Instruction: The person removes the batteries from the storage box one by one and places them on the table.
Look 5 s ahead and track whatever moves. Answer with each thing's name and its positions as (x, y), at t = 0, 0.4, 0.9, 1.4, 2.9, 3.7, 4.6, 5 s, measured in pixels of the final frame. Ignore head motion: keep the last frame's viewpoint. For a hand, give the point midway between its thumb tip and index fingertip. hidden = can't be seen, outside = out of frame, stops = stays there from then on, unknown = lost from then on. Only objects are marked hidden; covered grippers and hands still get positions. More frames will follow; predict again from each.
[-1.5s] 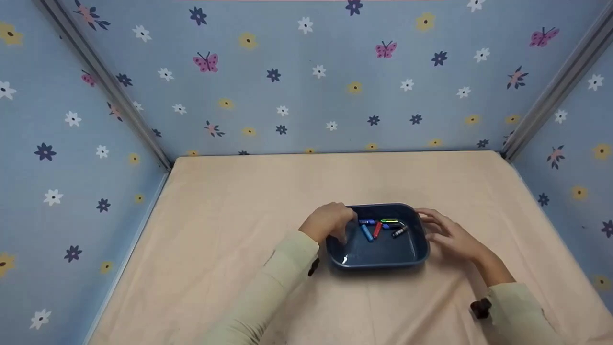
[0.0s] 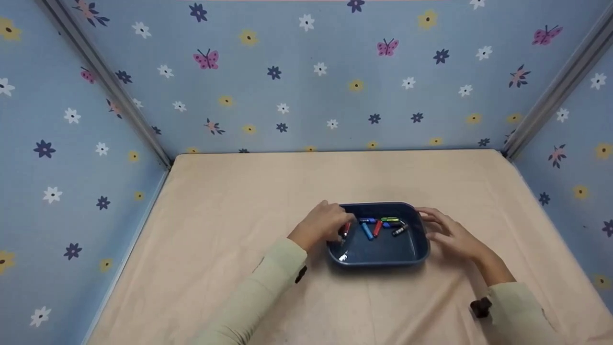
red battery with silver end: (346, 230) hidden hidden hidden (350, 236) (340, 216) (297, 216) (293, 216)
left hand: (340, 229) (341, 232) (339, 230) (339, 231) (344, 232) (333, 213) (292, 213) (287, 212)

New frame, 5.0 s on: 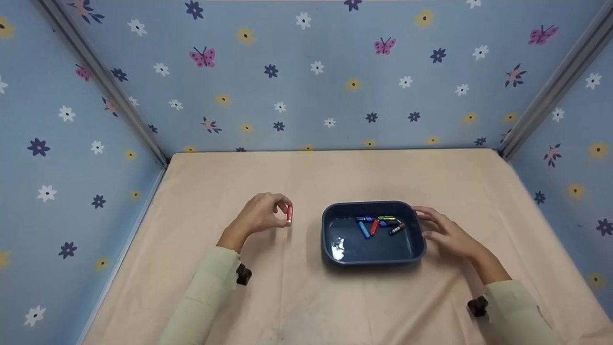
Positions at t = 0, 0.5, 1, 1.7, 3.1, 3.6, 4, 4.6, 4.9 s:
red battery with silver end: (289, 215) (288, 226) (290, 233) stops
left hand: (284, 211) (282, 224) (284, 229) (284, 226) (311, 211) (329, 214) (342, 215) (356, 220) (359, 223)

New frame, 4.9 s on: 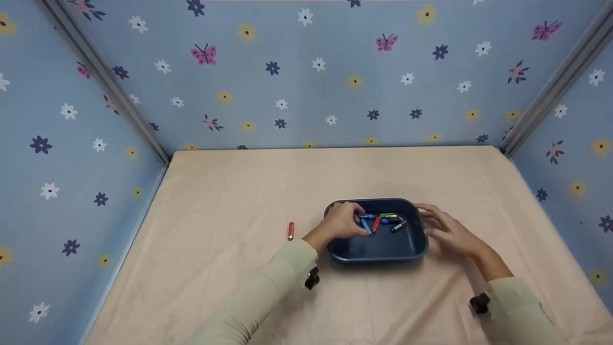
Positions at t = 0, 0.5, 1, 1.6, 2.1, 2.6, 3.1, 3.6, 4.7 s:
light blue battery: (366, 227) (366, 227) (366, 228) (365, 229) (364, 230) (364, 231) (363, 222) (357, 214) (321, 210)
left hand: (361, 221) (361, 221) (362, 224) (360, 224) (359, 226) (358, 226) (358, 219) (350, 210) (314, 206)

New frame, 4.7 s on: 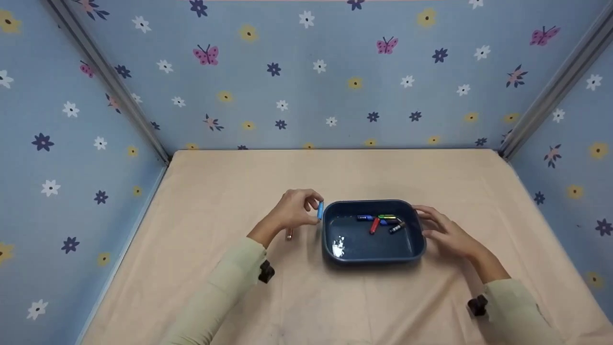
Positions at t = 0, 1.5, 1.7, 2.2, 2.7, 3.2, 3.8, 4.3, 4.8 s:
light blue battery: (320, 210) (286, 224) (285, 229) (286, 229) (286, 231) (277, 230) stops
left hand: (314, 206) (279, 221) (278, 225) (279, 227) (279, 228) (280, 213) (286, 211) (303, 210) (321, 211)

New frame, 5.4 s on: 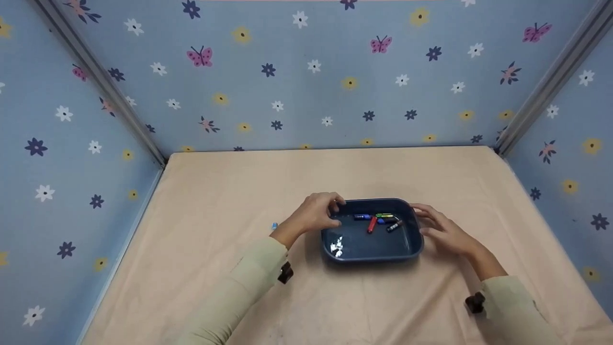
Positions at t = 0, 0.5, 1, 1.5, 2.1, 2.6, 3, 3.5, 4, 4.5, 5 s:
bright red battery: (372, 224) (372, 224) (372, 224) (372, 224) (372, 226) (370, 230) (369, 231) (367, 231) (363, 230) (351, 224) (329, 218)
left hand: (336, 210) (349, 213) (358, 219) (365, 222) (367, 224) (363, 228) (362, 228) (361, 229) (357, 228) (343, 221) (322, 215)

